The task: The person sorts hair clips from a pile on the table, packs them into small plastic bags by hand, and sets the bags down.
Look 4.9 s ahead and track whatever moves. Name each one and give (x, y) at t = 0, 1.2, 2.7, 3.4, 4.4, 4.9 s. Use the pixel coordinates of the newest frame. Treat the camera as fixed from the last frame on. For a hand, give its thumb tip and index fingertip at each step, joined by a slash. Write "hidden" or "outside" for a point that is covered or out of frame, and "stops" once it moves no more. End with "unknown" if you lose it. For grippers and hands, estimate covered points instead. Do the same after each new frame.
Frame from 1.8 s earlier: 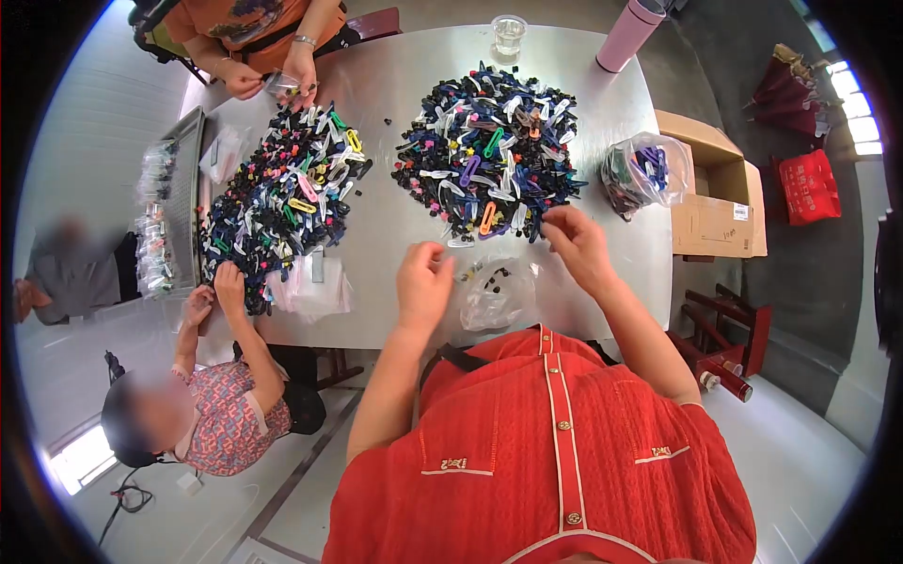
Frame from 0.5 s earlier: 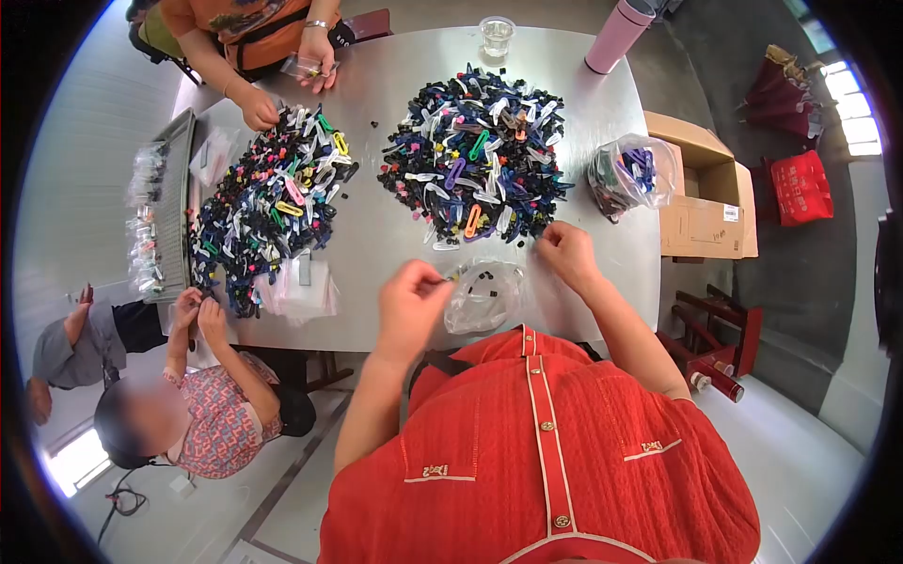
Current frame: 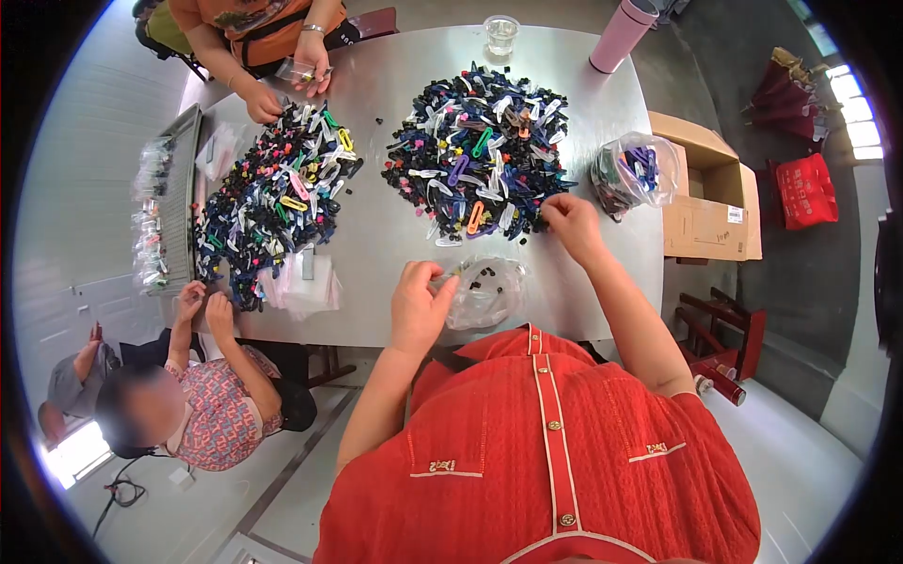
left hand: (453, 283)/(440, 276) (447, 240)/(442, 233) (437, 243)/(430, 239) (442, 241)/(437, 234) (425, 273)/(416, 267) (445, 234)/(439, 228)
right hand: (545, 215)/(543, 215) (555, 268)/(556, 266) (547, 234)/(554, 236) (551, 265)/(560, 265) (552, 262)/(555, 261) (558, 258)/(557, 254)

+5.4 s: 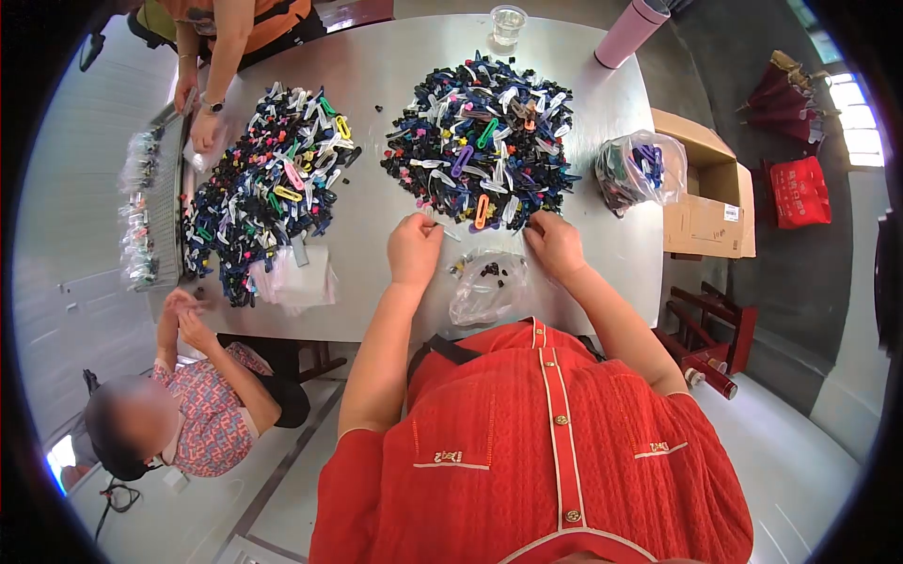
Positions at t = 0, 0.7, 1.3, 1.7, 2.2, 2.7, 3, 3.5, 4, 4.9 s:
left hand: (438, 228)/(429, 225) (454, 282)/(443, 279) (458, 226)/(451, 223) (448, 212)/(440, 211) (497, 299)/(488, 292) (467, 288)/(455, 276) (448, 286)/(434, 282) (452, 237)/(420, 201) (491, 190)/(467, 147) (567, 205)/(569, 196)
right hand: (529, 232)/(533, 223) (544, 245)/(546, 234) (537, 259)/(537, 246) (530, 223)/(531, 215) (514, 282)/(516, 272) (505, 309)/(507, 297) (542, 241)/(545, 227) (530, 177)/(542, 168) (490, 145)/(497, 130) (575, 237)/(582, 231)

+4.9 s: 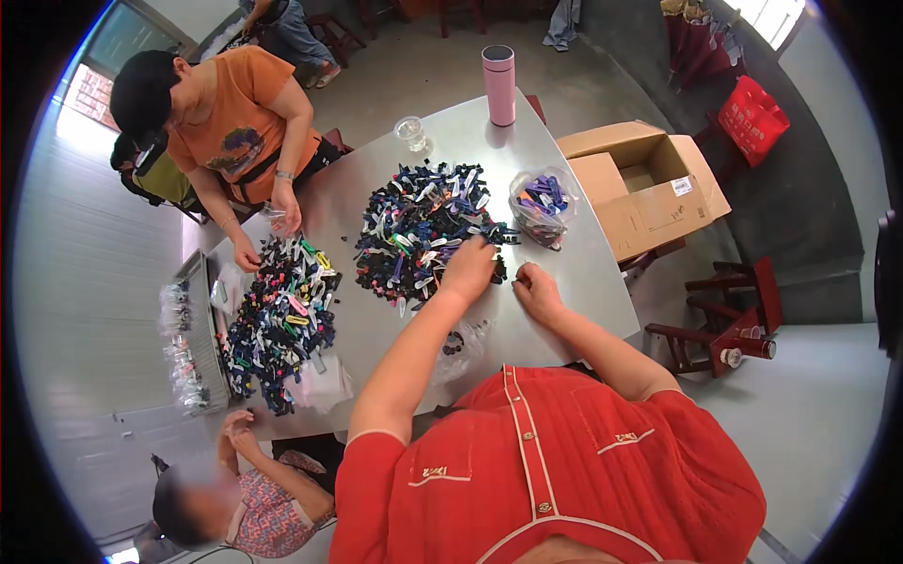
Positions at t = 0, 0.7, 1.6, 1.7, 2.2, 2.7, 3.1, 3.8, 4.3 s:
clear plastic bag with small dark clips: (459, 350) (459, 350) (459, 350) (459, 350) (459, 350) (459, 350) (457, 334) (440, 337) (445, 332)
left hand: (493, 262)/(494, 254) (435, 263)/(437, 259) (462, 285)/(465, 283) (466, 289)/(470, 286) (471, 282)/(476, 280) (442, 300)/(436, 296) (455, 344)/(454, 329) (423, 346)/(408, 342) (424, 347)/(419, 349)
right hand: (517, 285)/(521, 277) (481, 245)/(483, 232) (512, 278)/(515, 278) (512, 276)/(515, 278) (495, 299)/(494, 290) (505, 288)/(502, 279) (499, 283)/(499, 272) (445, 322)/(444, 315) (479, 300)/(479, 294)

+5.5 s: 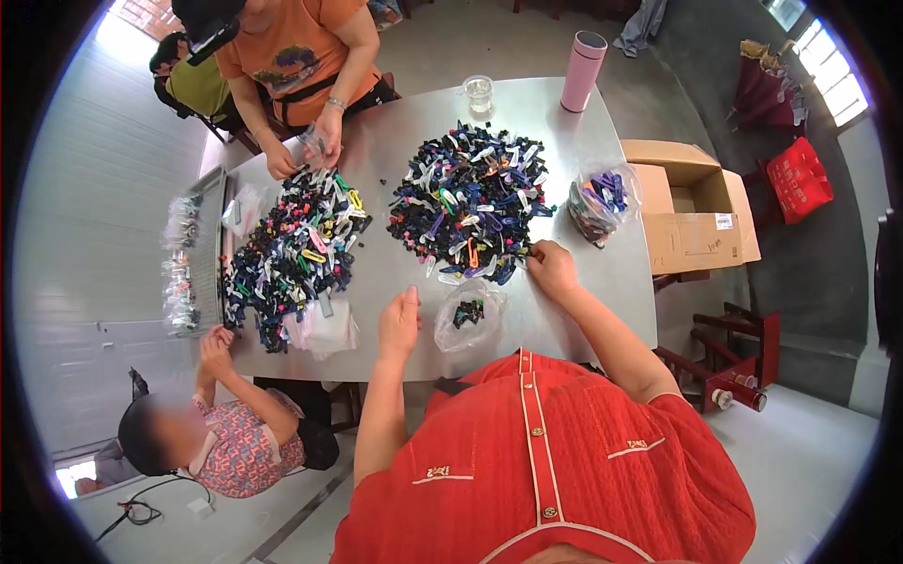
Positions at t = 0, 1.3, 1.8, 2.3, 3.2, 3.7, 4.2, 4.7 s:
left hand: (412, 288)/(419, 307) (457, 235)/(451, 235) (441, 233)/(441, 228) (435, 238)/(436, 234) unknown
right hand: (533, 258)/(535, 252) (527, 249)/(532, 247) (531, 243)/(534, 255) (478, 289)/(480, 284) unknown

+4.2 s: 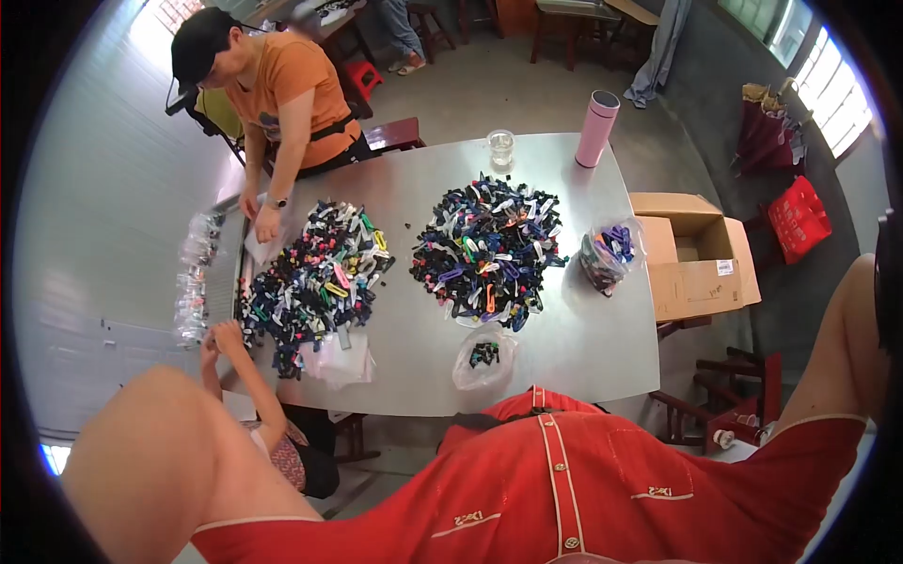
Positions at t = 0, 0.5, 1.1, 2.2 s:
right hand: (816, 232)/(745, 97) (792, 121)/(720, 6) (746, 193)/(708, 110) (509, 198)/(515, 183)

